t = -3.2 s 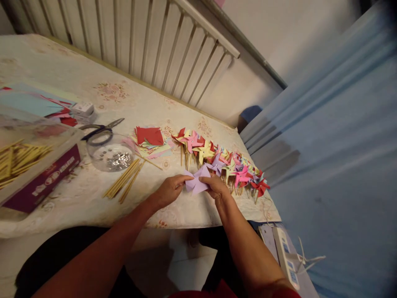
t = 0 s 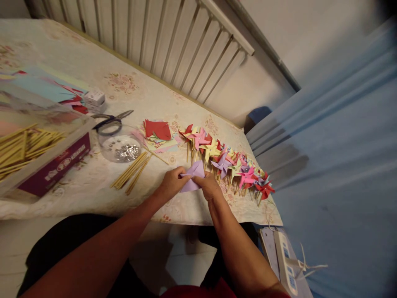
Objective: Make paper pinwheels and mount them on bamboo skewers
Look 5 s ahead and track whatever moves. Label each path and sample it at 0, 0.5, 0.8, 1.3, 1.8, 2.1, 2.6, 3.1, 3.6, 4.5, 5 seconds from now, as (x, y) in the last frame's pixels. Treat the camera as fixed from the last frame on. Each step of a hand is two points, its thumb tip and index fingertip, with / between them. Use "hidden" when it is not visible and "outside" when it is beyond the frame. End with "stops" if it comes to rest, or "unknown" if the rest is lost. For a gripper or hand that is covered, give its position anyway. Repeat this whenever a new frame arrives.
lavender paper pinwheel: (193, 176) (193, 176) (192, 177) (192, 177) (194, 174) (192, 173) (188, 174) stops
left hand: (189, 176)/(184, 180) (189, 177)/(184, 180) (190, 177)/(184, 181) (188, 178)/(184, 181) (189, 173)/(178, 159) (192, 177)/(191, 172) (189, 176)/(189, 173) (186, 174)/(186, 173) (184, 173)/(184, 171) (187, 176)/(187, 176) (189, 179)/(188, 181)
right hand: (191, 177)/(190, 174) (191, 177)/(190, 174) (191, 178)/(190, 175) (189, 177)/(189, 176) (194, 173)/(192, 171) (191, 173)/(190, 171) (187, 174)/(187, 171) (190, 174)/(189, 174) (202, 182)/(201, 182) (192, 187)/(191, 179) (189, 190)/(183, 184)

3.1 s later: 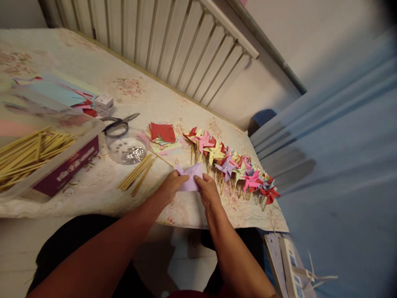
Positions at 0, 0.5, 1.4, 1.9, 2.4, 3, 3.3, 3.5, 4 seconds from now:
left hand: (191, 177)/(190, 175) (189, 175)/(188, 173) (191, 178)/(191, 178) (193, 182)/(193, 184) (194, 183)/(191, 185) (193, 182)/(191, 183) stops
right hand: (195, 176)/(194, 176) (206, 185)/(205, 185) (197, 190)/(195, 182) (193, 193)/(188, 187) (191, 189)/(190, 189) (194, 182)/(195, 186) stops

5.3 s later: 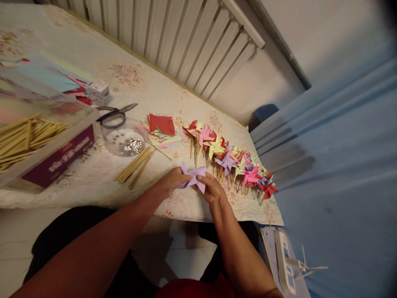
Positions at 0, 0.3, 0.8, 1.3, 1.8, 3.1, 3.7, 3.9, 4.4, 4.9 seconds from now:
lavender paper pinwheel: (194, 176) (194, 177) (194, 178) (192, 182) (196, 177) (188, 171) (188, 169) (187, 169) (188, 171) (189, 171)
left hand: (193, 179)/(194, 178) (193, 179)/(193, 179) (193, 181)/(194, 181) (191, 184)/(193, 184) (195, 169)/(195, 173) (191, 171)/(192, 167) (189, 167)/(188, 164) (189, 167)/(188, 164) (190, 170)/(190, 168) (191, 171)/(191, 167)
right hand: (197, 177)/(197, 175) (195, 178)/(195, 174) (203, 173)/(202, 168) (196, 184)/(194, 185) (199, 176)/(199, 178) (193, 170)/(194, 173) (203, 180)/(203, 180) (200, 183)/(202, 182) (190, 178)/(192, 184) (190, 177)/(190, 183)

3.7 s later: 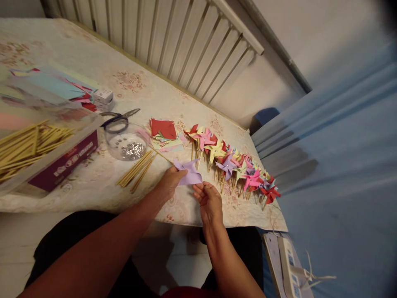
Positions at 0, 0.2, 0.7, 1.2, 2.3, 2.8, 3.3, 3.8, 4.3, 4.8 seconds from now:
left hand: (190, 171)/(189, 167) (190, 171)/(189, 168) (191, 174)/(191, 171) (192, 175)/(192, 171) (194, 177)/(193, 176) (196, 179)/(195, 180) (196, 179)/(195, 179) (195, 181)/(194, 178) (194, 180)/(194, 178) (194, 177)/(194, 175)
right hand: (204, 184)/(204, 184) (200, 187)/(203, 186) (191, 182)/(193, 189) (191, 181)/(191, 187) (202, 185)/(200, 179) (199, 181)/(196, 182) (198, 181)/(198, 185) (199, 183)/(197, 186) (198, 183)/(197, 186) (213, 179)/(211, 181)

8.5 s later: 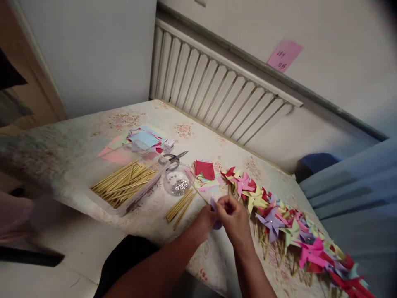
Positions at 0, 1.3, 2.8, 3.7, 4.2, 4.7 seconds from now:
lavender paper pinwheel: (215, 212) (225, 212) stops
right hand: (216, 205)/(218, 209) (237, 251)/(232, 252) (232, 218)/(229, 220) stops

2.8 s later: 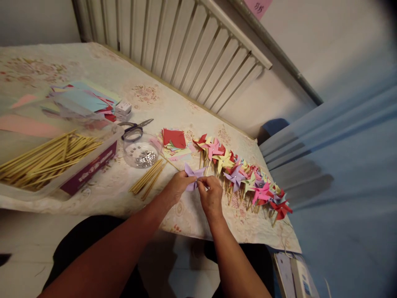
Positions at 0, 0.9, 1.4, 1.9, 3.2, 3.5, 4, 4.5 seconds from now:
left hand: (199, 178)/(199, 175) (197, 178)/(197, 177) (195, 178)/(195, 179) (194, 178)/(194, 179) stops

